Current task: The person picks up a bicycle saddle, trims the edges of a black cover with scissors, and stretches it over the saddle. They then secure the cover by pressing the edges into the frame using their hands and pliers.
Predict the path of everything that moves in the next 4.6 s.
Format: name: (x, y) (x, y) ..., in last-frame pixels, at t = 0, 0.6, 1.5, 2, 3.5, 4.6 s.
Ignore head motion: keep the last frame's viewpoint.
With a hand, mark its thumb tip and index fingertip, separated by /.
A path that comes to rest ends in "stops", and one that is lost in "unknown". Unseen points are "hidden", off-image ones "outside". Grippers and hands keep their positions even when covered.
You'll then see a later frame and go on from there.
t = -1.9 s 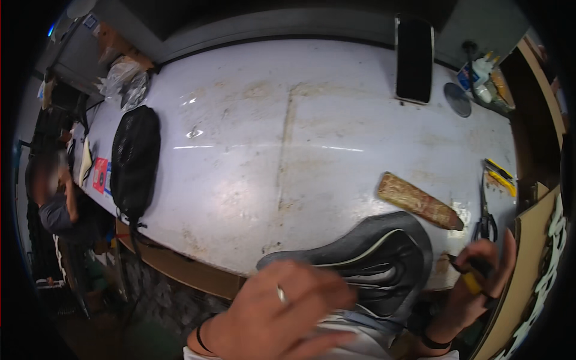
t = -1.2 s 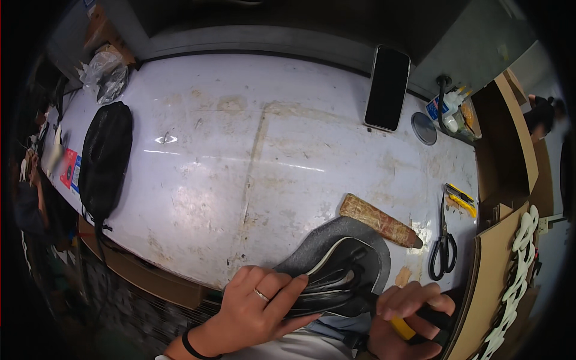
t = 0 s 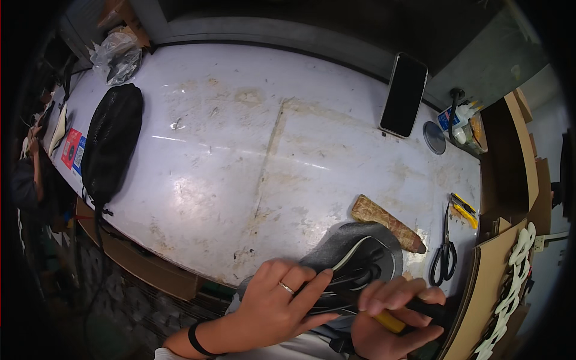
bicycle saddle with black cover: (344, 274) (324, 276) (321, 277) (321, 275) (321, 273) (329, 272)
yellow and black pliers: (389, 315) (350, 305) (352, 302) (349, 309) (354, 304) (354, 310)
left hand: (330, 312)/(328, 274) (291, 308)/(288, 300) (290, 305)/(289, 299) (291, 305)/(290, 299) (284, 303)/(288, 299) (289, 302)/(290, 301)
right hand: (441, 337)/(430, 289) (412, 310)/(363, 283) (430, 315)/(387, 271) (417, 327)/(367, 292) (426, 306)/(376, 285) (414, 333)/(372, 290)

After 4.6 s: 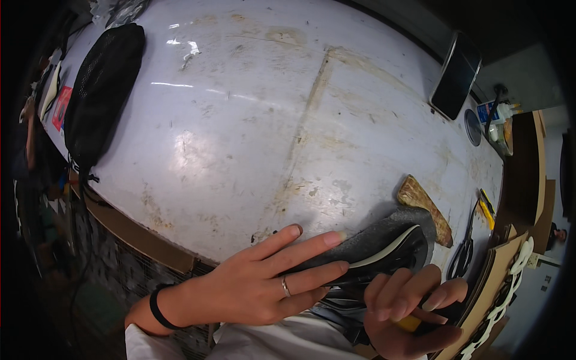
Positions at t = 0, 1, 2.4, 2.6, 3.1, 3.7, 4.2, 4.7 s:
bicycle saddle with black cover: (367, 265) (366, 264) (376, 264) (374, 265) (380, 265) (381, 264) (383, 262) (387, 266)
yellow and black pliers: (407, 319) (416, 309) (422, 315) (416, 320) (423, 324) (421, 321) (430, 314) (425, 319)
left hand: (312, 295)/(313, 294) (315, 296)/(319, 296) (315, 296)/(315, 295) (313, 296)/(316, 295) (322, 296)/(327, 292) (320, 297)/(326, 291) (317, 297)/(327, 293) (327, 294)/(352, 277)
right hand: (461, 343)/(437, 300) (485, 304)/(454, 294) (482, 313)/(452, 305) (477, 318)/(443, 311) (468, 338)/(437, 321) (474, 329)/(448, 314) (476, 327)/(443, 316) (470, 338)/(465, 302)

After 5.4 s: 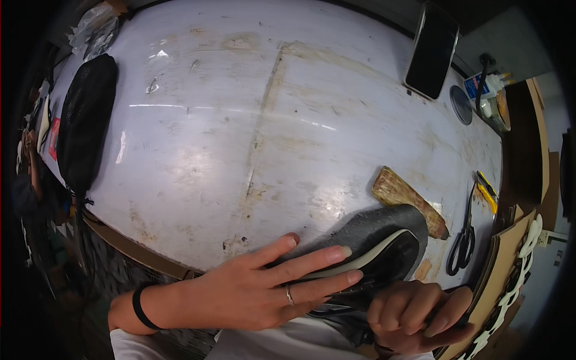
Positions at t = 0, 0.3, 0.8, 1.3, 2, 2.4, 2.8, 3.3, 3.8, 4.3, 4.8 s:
bicycle saddle with black cover: (371, 265) (376, 267) (373, 266) (382, 263) (374, 265) (378, 254) (382, 262) (385, 256) (381, 258) (379, 257) (384, 258)
yellow and black pliers: (416, 328) (418, 318) (421, 294) (430, 296) (436, 289) (437, 290) (443, 289) (451, 288) (446, 290) (458, 280) (458, 287)
left hand: (313, 302)/(322, 291) (316, 304)/(322, 291) (321, 319)/(312, 302) (324, 318)/(342, 290) (327, 320)/(328, 299) (326, 320)/(346, 294) (340, 322)/(340, 302) (338, 322)/(354, 297) (348, 325)/(346, 302) (348, 325)/(349, 301) (353, 321)/(369, 294)
right hand: (472, 331)/(435, 328) (477, 320)/(450, 305) (480, 269)/(462, 262) (486, 276)/(462, 265) (493, 256)/(461, 267) (492, 263)/(462, 262) (495, 257)/(474, 257) (498, 261)/(454, 271) (499, 270)/(478, 266) (504, 244)/(471, 263) (505, 270)/(474, 265)

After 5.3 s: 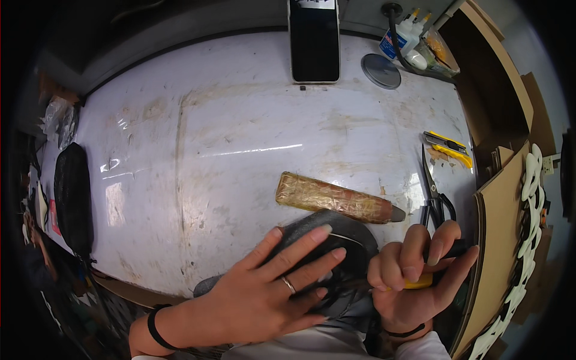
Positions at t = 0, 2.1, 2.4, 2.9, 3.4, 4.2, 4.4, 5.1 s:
bicycle saddle with black cover: (328, 252) (329, 268) (326, 269) (328, 268) (325, 275) (323, 259) stops
yellow and black pliers: (414, 281) (380, 281) (425, 306) (395, 290) (337, 328) (327, 330) (331, 329) (335, 331)
left hand: (316, 323)/(315, 299) (316, 316)/(325, 292) (313, 317)/(323, 291) (317, 315)/(327, 286) (311, 319)/(312, 299) stops
right hand: (483, 246)/(435, 255) (478, 288)/(438, 290) (479, 323)/(419, 337) (487, 292)/(461, 285) outside outside outside outside

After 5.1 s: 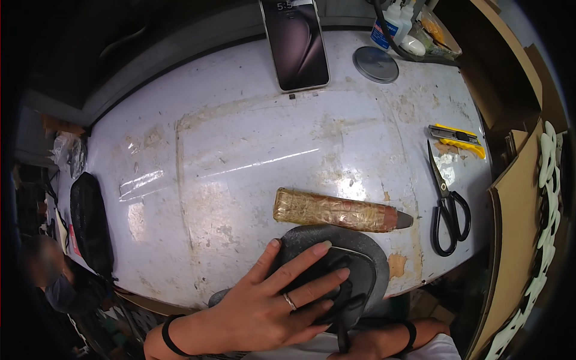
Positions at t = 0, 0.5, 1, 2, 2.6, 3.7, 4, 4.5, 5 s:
bicycle saddle with black cover: (330, 268) (335, 287) (319, 287) (280, 287) (273, 286) (277, 283) (277, 281) stops
yellow and black pliers: (343, 339) (343, 338) (373, 328) (268, 338) (251, 333) (267, 336) (256, 334) (289, 321) (278, 324)
left hand: (317, 329)/(321, 310) (325, 331)/(332, 305) (306, 341)/(302, 310) (267, 317)/(256, 311) (265, 317)/(255, 308) (259, 317)/(255, 307) (271, 321)/(257, 305) (270, 317)/(257, 303) (261, 320)/(260, 302)
right hand: outside outside outside outside/(303, 321) outside/(269, 309) outside outside/(279, 337) (370, 334)/(317, 310) outside/(311, 336)

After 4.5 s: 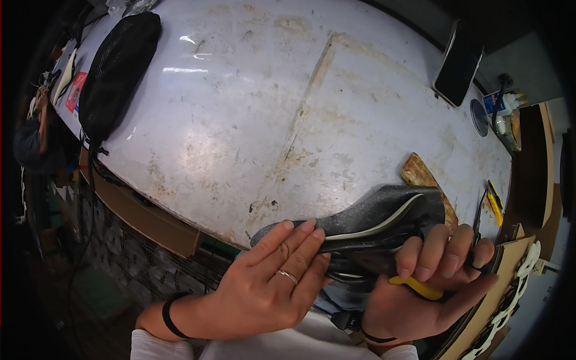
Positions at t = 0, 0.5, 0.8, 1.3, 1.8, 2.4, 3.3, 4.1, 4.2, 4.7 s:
bicycle saddle with black cover: (360, 238) (365, 236) (366, 234) (374, 238) (377, 232) (381, 234) (383, 230) (390, 223) (390, 223) (397, 220)
yellow and black pliers: (403, 277) (391, 279) (398, 273) (415, 273) (406, 274) (425, 259) (431, 255) (432, 256) stops
left hand: (322, 277)/(319, 256) (309, 277)/(327, 255) (310, 284)/(326, 255) (310, 273)/(325, 254) (316, 271)/(341, 244) (324, 270)/(342, 240) (334, 278)/(350, 240) (351, 268)/(361, 233) (351, 270)/(361, 235) (358, 276)/(366, 236)
right hand: (495, 275)/(479, 251) (476, 319)/(477, 270) (487, 311)/(488, 250) (502, 269)/(488, 243) (486, 308)/(487, 265) (508, 252)/(498, 231) (509, 264)/(503, 231) (509, 264)/(502, 244) (506, 267)/(498, 246) (503, 274)/(504, 239)

